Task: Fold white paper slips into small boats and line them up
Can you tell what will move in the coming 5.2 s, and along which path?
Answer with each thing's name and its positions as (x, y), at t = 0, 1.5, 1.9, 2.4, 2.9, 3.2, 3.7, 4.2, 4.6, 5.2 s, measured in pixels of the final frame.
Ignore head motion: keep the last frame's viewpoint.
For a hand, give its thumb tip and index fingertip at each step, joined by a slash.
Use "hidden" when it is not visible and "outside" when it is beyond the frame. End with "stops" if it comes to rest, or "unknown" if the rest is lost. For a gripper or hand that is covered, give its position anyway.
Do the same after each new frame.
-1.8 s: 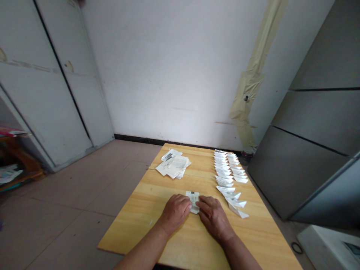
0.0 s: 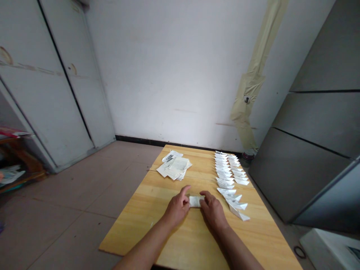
left hand: (186, 206)/(190, 188) (187, 209)/(192, 211) (187, 209)/(193, 211) (187, 212)/(194, 211) (186, 212)/(196, 209) (186, 212)/(195, 209) (190, 215)/(196, 208) (191, 220)/(196, 211) (186, 214)/(192, 213) (189, 207)/(190, 198)
right hand: (203, 200)/(199, 195) (202, 201)/(198, 202) (201, 201)/(198, 201) (202, 200)/(200, 200) (201, 207)/(196, 209) (198, 211)/(197, 216) (202, 211)/(198, 213) (200, 209)/(197, 210) (200, 209)/(197, 209) (201, 209)/(196, 206)

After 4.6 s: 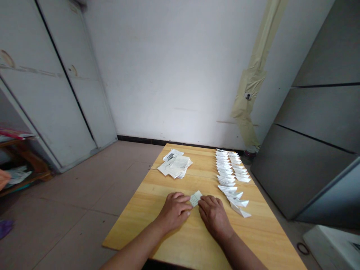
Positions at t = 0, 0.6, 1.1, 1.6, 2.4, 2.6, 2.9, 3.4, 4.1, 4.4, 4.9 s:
white printed paper slip: (195, 198) (195, 199) (196, 198) (197, 197) (201, 200) (200, 199) (201, 199) (200, 198) (202, 201) stops
left hand: (187, 212)/(193, 210) (190, 205)/(190, 196) (190, 203)/(194, 196) (190, 204)/(198, 190) (194, 206)/(201, 201) (192, 206)/(198, 203) (190, 206)/(200, 198) (192, 206)/(198, 204) (194, 211)/(199, 211) (196, 213)/(200, 213) (195, 214)/(200, 215)
right hand: (201, 207)/(197, 206) (202, 206)/(197, 204) (202, 207)/(197, 204) (203, 206)/(198, 205) (209, 207)/(202, 208) (210, 207)/(205, 209) (211, 207)/(205, 208) (212, 208)/(203, 202) (213, 209)/(204, 204) (215, 211)/(204, 206) (208, 206)/(205, 209)

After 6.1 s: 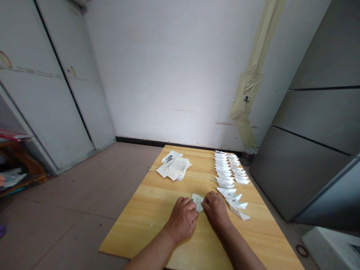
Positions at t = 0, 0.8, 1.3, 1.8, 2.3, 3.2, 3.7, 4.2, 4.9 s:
left hand: (194, 218)/(194, 221) (196, 217)/(198, 220) (198, 216)/(200, 220) (196, 217)/(200, 219) (196, 217)/(201, 219) (197, 217)/(204, 214) (188, 209)/(200, 207) (193, 208)/(200, 207) (199, 211)/(202, 212)
right hand: (206, 202)/(205, 205) (206, 202)/(204, 205) (205, 199)/(204, 202) (209, 207)/(207, 203) (216, 209)/(209, 200) (209, 204)/(202, 201) (211, 210)/(202, 199) (212, 210)/(203, 198) (212, 214)/(201, 203)

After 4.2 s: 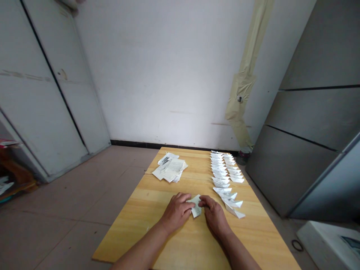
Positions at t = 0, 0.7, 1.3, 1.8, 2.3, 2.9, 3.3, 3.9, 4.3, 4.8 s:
left hand: (189, 209)/(197, 208) (195, 211)/(199, 213) (197, 215)/(198, 216) (197, 215)/(199, 216) (191, 210)/(191, 218) (189, 209)/(190, 213) (190, 210)/(191, 212) (191, 213)/(192, 216) (191, 209)/(191, 211) (190, 209)/(192, 210)
right hand: (208, 210)/(199, 199) (208, 214)/(198, 203) (207, 217)/(200, 214) (204, 213)/(200, 215) (203, 208)/(201, 215) (203, 207)/(200, 207) (204, 210)/(201, 215) (204, 213)/(200, 216) (203, 208)/(200, 211) (202, 208)/(200, 208)

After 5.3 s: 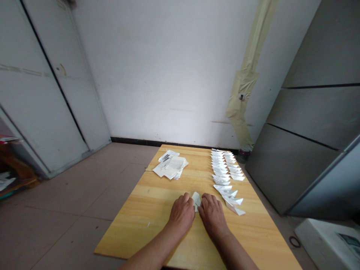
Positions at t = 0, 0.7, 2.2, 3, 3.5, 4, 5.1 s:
left hand: (190, 205)/(192, 207) (190, 205)/(192, 207) (192, 205)/(195, 206) (193, 206)/(195, 210) (191, 206)/(194, 210) (191, 221)/(195, 216) (206, 235)/(204, 216)
right hand: (203, 206)/(200, 205) (201, 207)/(198, 208) (206, 210)/(199, 207) (210, 211)/(201, 205) (200, 213)/(196, 217) (200, 212)/(196, 218) (202, 201)/(196, 202)

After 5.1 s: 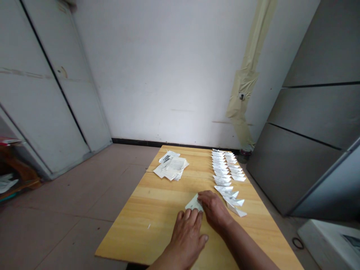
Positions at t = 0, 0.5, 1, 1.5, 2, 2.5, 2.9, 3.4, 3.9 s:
left hand: (207, 236)/(205, 217) (196, 226)/(196, 219) (198, 227)/(196, 220) (194, 215)/(196, 217) (197, 222)/(199, 218) (197, 223)/(199, 216) (197, 223)/(198, 217) (197, 224)/(200, 216) (196, 223)/(200, 212)
right hand: (203, 202)/(197, 203) (204, 214)/(204, 220) (195, 208)/(191, 207) (208, 199)/(203, 201) (205, 208)/(203, 205) (205, 205)/(202, 203) (206, 204)/(199, 202) (204, 208)/(199, 211) (201, 209)/(200, 213)

